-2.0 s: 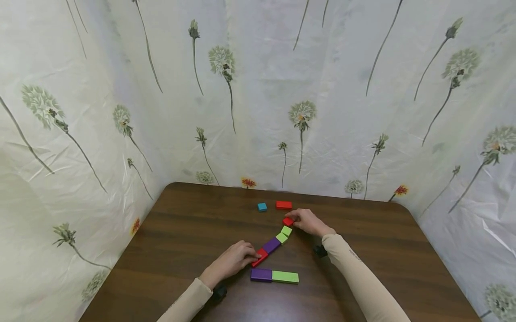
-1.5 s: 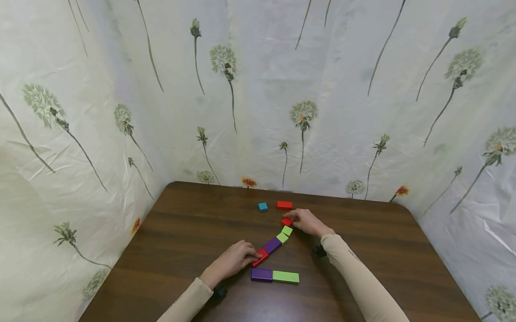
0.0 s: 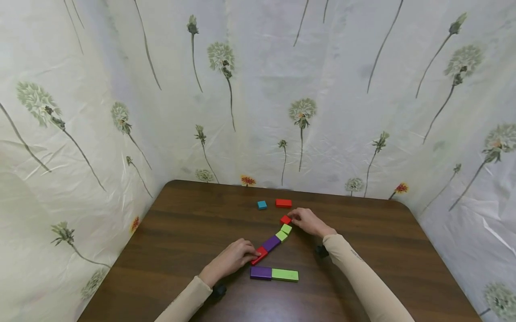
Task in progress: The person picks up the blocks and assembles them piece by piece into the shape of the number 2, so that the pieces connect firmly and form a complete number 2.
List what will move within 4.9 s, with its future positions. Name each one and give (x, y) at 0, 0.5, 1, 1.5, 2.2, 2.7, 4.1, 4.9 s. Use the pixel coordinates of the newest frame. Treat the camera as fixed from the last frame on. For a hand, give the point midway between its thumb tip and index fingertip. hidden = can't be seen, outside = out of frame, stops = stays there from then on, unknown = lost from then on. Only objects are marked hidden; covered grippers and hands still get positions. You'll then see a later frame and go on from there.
right hand: (298, 217) (296, 215) (300, 217) (301, 219) (302, 225) (300, 228) (296, 217) (296, 216)

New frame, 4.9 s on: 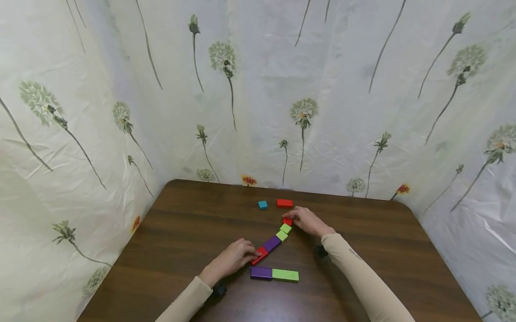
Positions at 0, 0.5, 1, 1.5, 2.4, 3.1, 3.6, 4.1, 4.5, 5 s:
left hand: (268, 254) (268, 254) (268, 253) (268, 254) (269, 252) (287, 223) (290, 226) (290, 227) (291, 227) (292, 220)
right hand: (297, 216) (300, 217) (298, 219) (302, 222) (301, 231) (299, 223) (299, 221) (298, 220) stops

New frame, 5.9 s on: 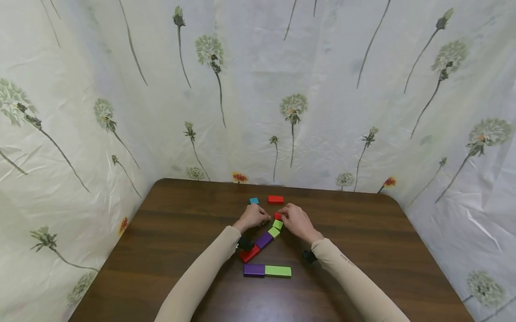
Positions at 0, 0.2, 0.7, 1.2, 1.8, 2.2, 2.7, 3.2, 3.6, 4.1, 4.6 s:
long red rectangular block: (276, 199) (276, 199) (276, 199) (276, 199) (276, 199) (277, 199) (277, 200) (277, 200) (273, 202) (268, 205) (266, 206)
left hand: (280, 217) (279, 217) (278, 217) (275, 210) (274, 198) (281, 199) (282, 198) (282, 200) (279, 201) (274, 203) (272, 204)

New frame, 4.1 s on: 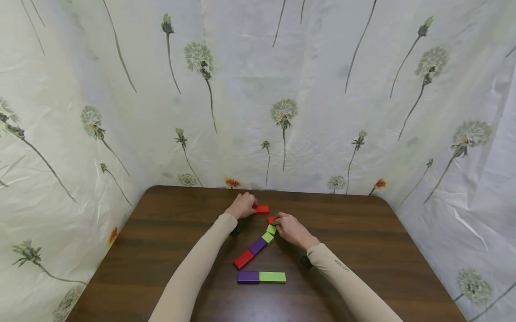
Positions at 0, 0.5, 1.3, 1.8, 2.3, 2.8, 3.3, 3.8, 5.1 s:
right hand: (283, 222) (283, 222) (284, 222) (283, 222) (284, 222) (284, 222) (284, 222) (284, 219) (290, 213)

